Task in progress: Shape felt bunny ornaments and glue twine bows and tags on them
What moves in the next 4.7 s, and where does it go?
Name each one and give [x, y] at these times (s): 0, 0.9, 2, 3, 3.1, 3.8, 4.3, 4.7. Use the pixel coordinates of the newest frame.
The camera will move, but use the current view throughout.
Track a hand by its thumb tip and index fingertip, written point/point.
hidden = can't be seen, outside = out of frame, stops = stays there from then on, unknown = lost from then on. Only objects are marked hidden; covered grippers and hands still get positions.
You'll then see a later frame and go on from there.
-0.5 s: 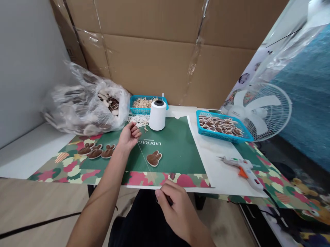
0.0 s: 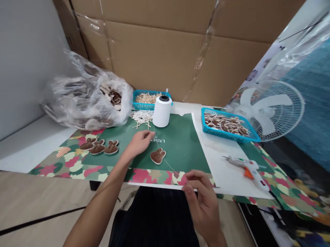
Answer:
brown felt bunny ornament: [157, 156] [165, 172] [152, 165] [153, 164] [153, 164] [152, 166] stops
small dark green thread snips: hidden hidden [167, 172] [167, 173] [169, 172] [165, 175] [166, 176] [184, 172]
white thread strand: [166, 162] [172, 161] hidden [165, 151] [165, 151] [156, 151] stops
left hand: [154, 133]/[155, 138] [169, 172]/[168, 159] [157, 169]/[158, 163] [158, 170]/[157, 166] [158, 170]/[156, 167] [158, 174]/[156, 166] [158, 174]/[156, 166] [158, 171]/[155, 170]
right hand: [188, 184]/[184, 190] [202, 203]/[194, 212] [160, 169]/[155, 166] [161, 170]/[157, 168] [165, 167]/[161, 166] [160, 173]/[156, 170] [160, 173]/[156, 171] [176, 167]/[174, 163]

